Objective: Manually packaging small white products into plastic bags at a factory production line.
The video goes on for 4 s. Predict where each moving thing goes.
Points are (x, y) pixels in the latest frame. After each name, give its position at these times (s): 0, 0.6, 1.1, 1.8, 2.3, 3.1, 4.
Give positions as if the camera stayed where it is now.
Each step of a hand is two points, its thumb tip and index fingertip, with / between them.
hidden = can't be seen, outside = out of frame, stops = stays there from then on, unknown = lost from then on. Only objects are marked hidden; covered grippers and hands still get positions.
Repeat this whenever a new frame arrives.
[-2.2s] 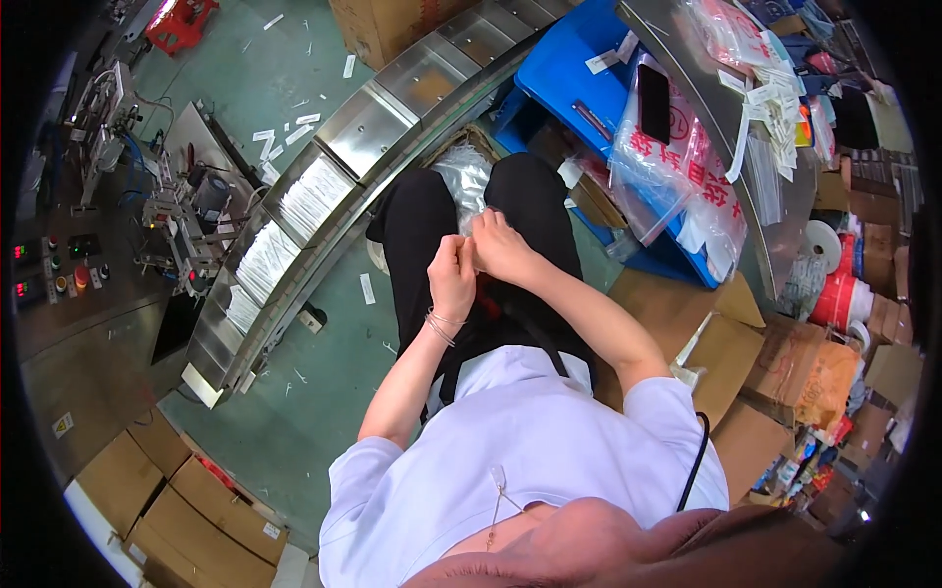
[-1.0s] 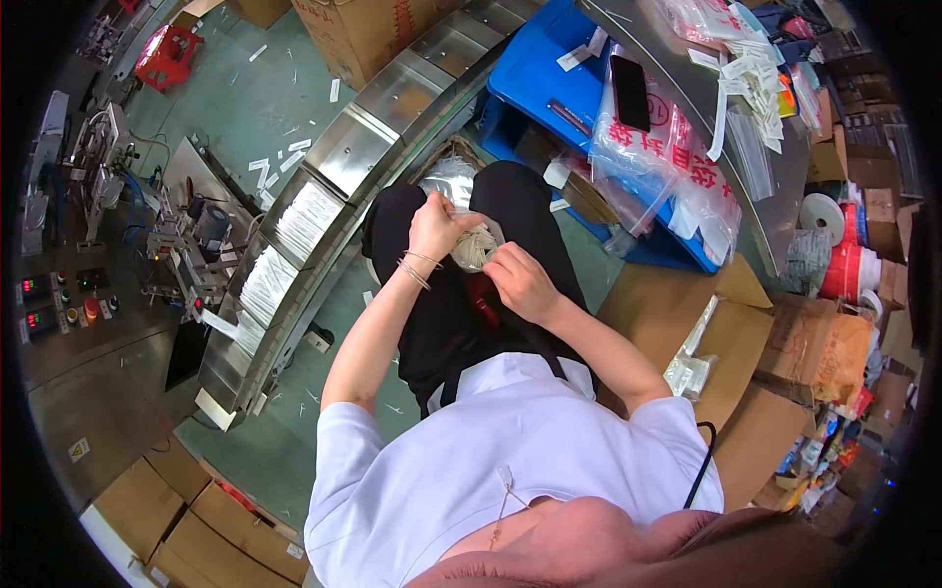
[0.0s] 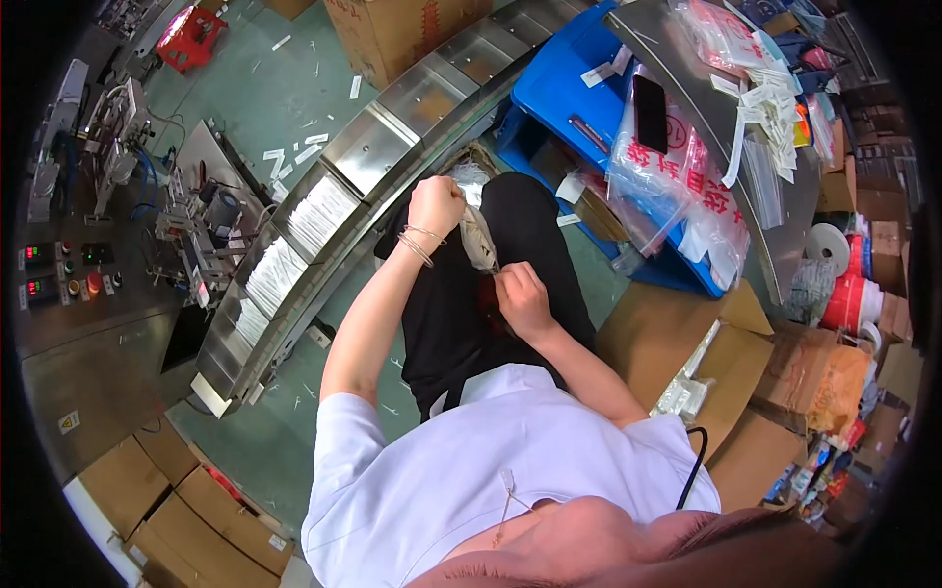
clear plastic bag filled with white packets: (477, 238) (477, 243) (478, 238) (479, 232) (468, 230) (476, 234) (488, 255)
left hand: (459, 198)/(460, 198) (463, 205)/(461, 205) (467, 195)/(464, 196) (500, 267)/(516, 262) (487, 269)/(503, 260) (499, 270)/(517, 257) (508, 282)/(519, 285)
right hand: (502, 280)/(504, 280) (503, 281)/(508, 274) (503, 273)/(508, 274) (499, 263)/(506, 264) (490, 265)/(494, 266) (492, 258)/(495, 260) (485, 228)/(490, 228)

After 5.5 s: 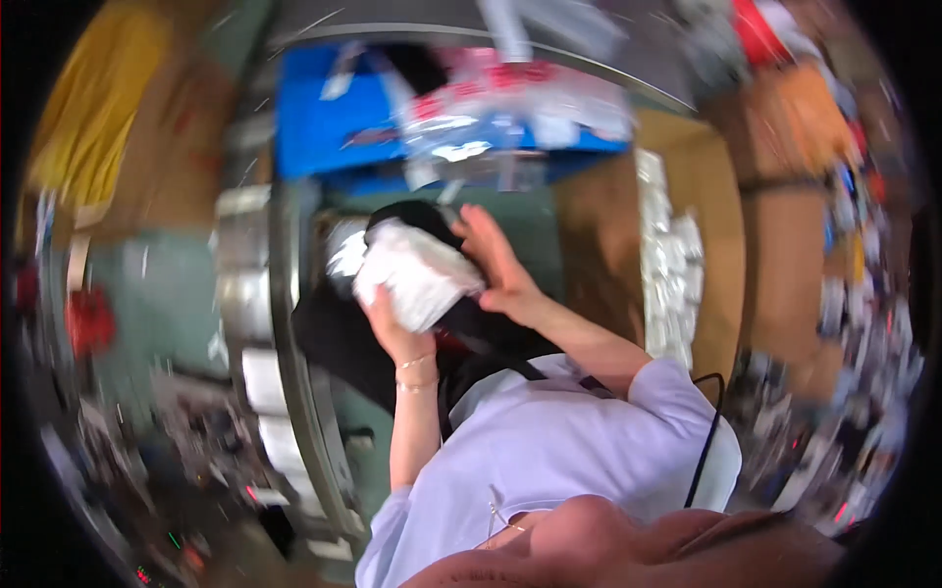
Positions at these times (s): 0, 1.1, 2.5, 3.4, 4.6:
empty clear plastic bag: hidden (360, 282) (348, 305) (349, 285) (352, 288)
left hand: (384, 286)/(379, 262) (397, 310)/(378, 303) (367, 333)/(370, 329) (356, 294)/(368, 306) outside
right hand: (484, 297)/(460, 225) (689, 176)/(694, 172) (353, 318)/(349, 307) (357, 270)/(360, 266) (209, 392)/(205, 379)

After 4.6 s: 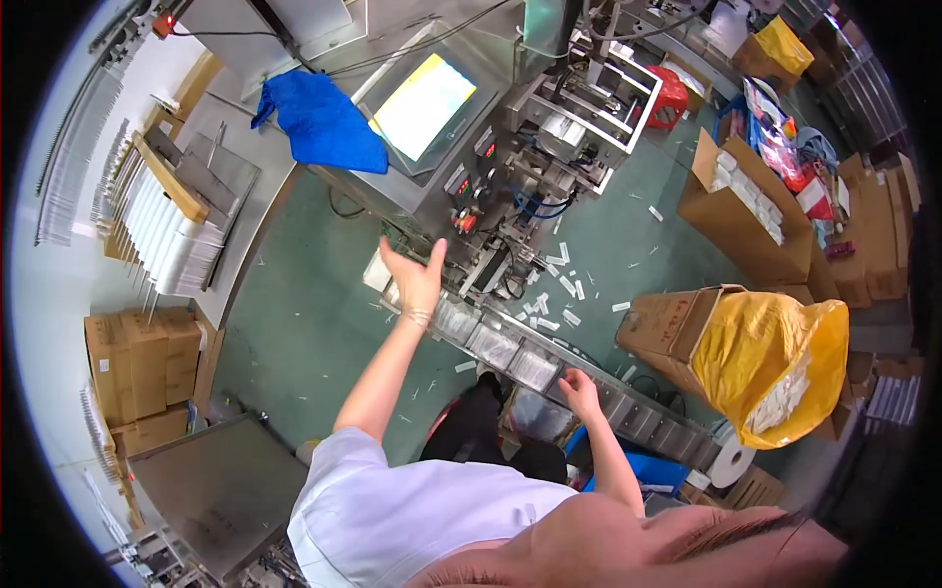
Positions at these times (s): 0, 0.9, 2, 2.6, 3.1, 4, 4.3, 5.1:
left hand: (442, 240)/(384, 227) (464, 217)/(405, 235) (468, 392)/(467, 396) (468, 379)/(468, 381) (470, 373)/(470, 370) (459, 327)/(455, 321) (464, 331)/(459, 325) (469, 326)/(466, 327)
right hand: (563, 380)/(569, 374) (576, 366)/(581, 368) (539, 215)/(538, 218) (572, 251)/(567, 236) (574, 218)/(563, 203) (580, 216)/(564, 195) (580, 222)/(566, 201) (571, 217)/(557, 197)

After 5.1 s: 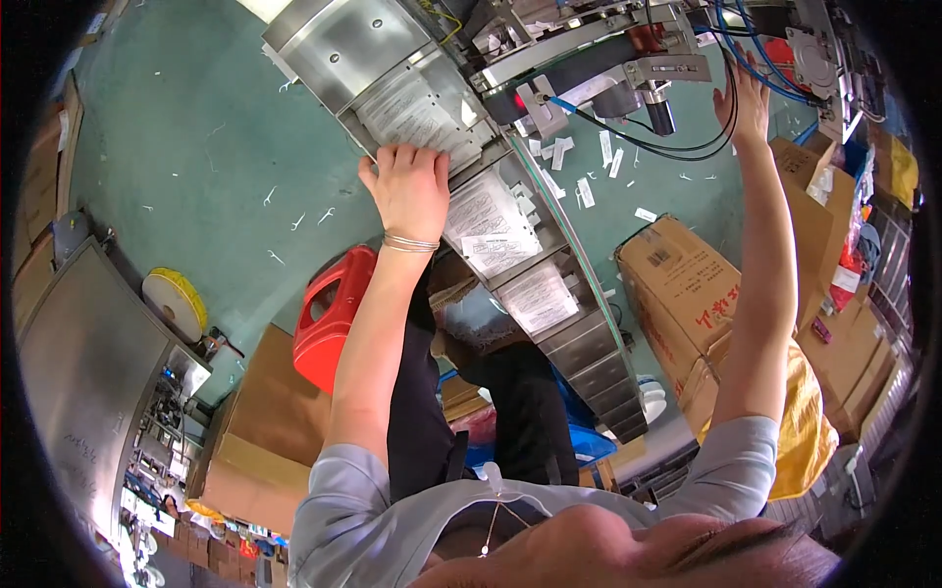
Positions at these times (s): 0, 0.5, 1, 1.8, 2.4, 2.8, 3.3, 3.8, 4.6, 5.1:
bunch of white paper packets: hidden hidden (430, 132) (380, 130) (441, 149) (456, 145) (451, 152) (493, 245) (547, 299) (566, 305)
left hand: (443, 159)/(433, 158) (449, 162)/(440, 157) (435, 146)/(426, 137) (397, 141)/(376, 133) (436, 103)/(452, 99) (438, 97)/(455, 89) (442, 141)/(440, 129) (442, 259)/(446, 245) (430, 215)/(404, 181) (429, 148)/(423, 141)
right hand: (722, 85)/(731, 46) (723, 106)/(729, 66) (736, 125)/(744, 90) (719, 104)/(717, 80) (691, 61)/(678, 32) (691, 83)/(695, 46) (685, 69)/(684, 31) (569, 309)/(577, 251) (540, 281)/(529, 276) (552, 290)/(544, 294)

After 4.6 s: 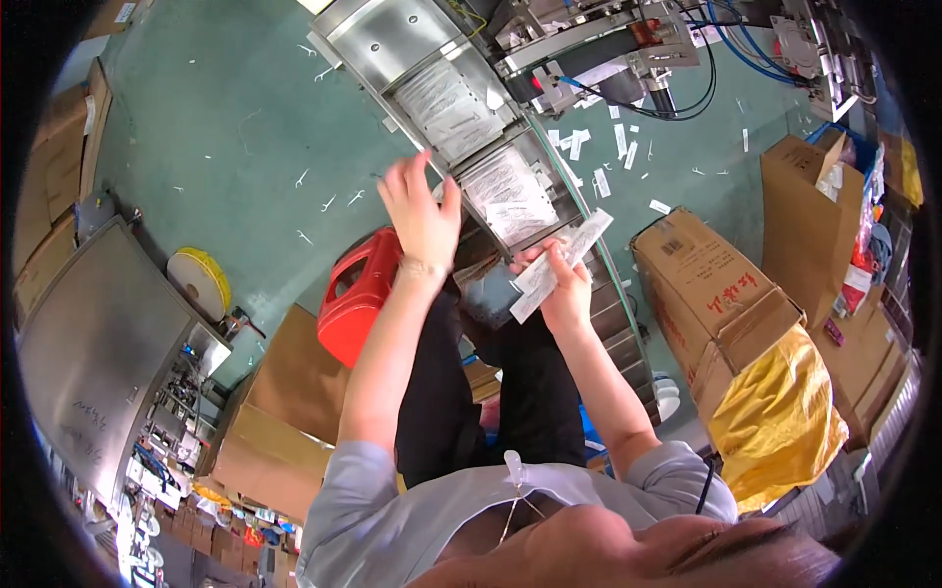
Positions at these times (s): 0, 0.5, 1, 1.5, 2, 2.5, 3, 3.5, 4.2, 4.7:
bunch of white paper packets: (559, 265) (578, 272) (551, 242) (569, 276) (703, 381) (754, 505) (760, 478) (771, 481) (774, 480) (744, 493)
left hand: (454, 186)/(432, 154) (453, 130)/(448, 123) (414, 180)/(414, 181) (517, 255)/(512, 242) (727, 373)/(721, 364) (764, 505)/(765, 495) (783, 455)/(786, 445) (789, 471)/(786, 466) (787, 480)/(785, 472) (809, 432)/(807, 426)
right hand: (553, 247)/(543, 244) (564, 257)/(557, 262) (521, 240)/(521, 233) (559, 267)/(546, 262) (687, 398)/(680, 383) (748, 514)/(748, 507) (754, 499)/(758, 487) (761, 492)/(755, 487) (765, 490)/(765, 483) (752, 505)/(754, 504)

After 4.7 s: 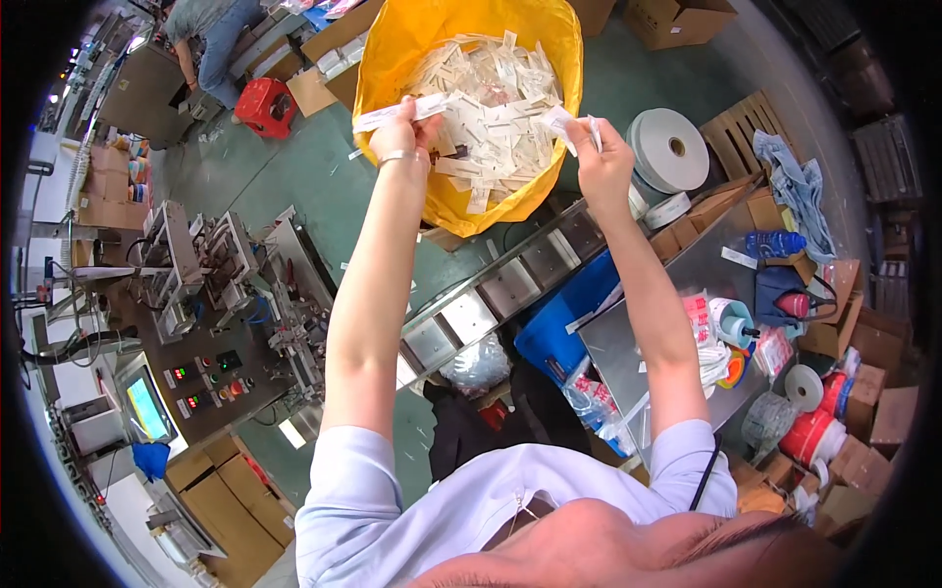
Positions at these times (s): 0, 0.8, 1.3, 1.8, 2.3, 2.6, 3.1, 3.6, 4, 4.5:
bunch of white paper packets: (565, 128) (491, 110) (527, 125) (497, 114) (492, 128) (477, 140) (476, 129) (495, 104) (491, 104) (488, 124)
left hand: (417, 94)/(419, 99) (469, 85)/(469, 90) (489, 106)/(495, 107) (482, 104)/(487, 98) (481, 125)/(479, 116) (467, 117)/(468, 117) (470, 115)/(470, 117) (483, 87)/(480, 93) (478, 93)/(479, 99) (479, 119)/(479, 126)
right hand: (553, 124)/(554, 116) (504, 125)/(506, 120) (519, 132)/(521, 126) (485, 130)/(483, 119) (490, 136)/(484, 125) (482, 127)/(485, 123) (483, 109)/(492, 121) (509, 75)/(504, 86) (506, 73)/(509, 87) (492, 111)/(504, 105)

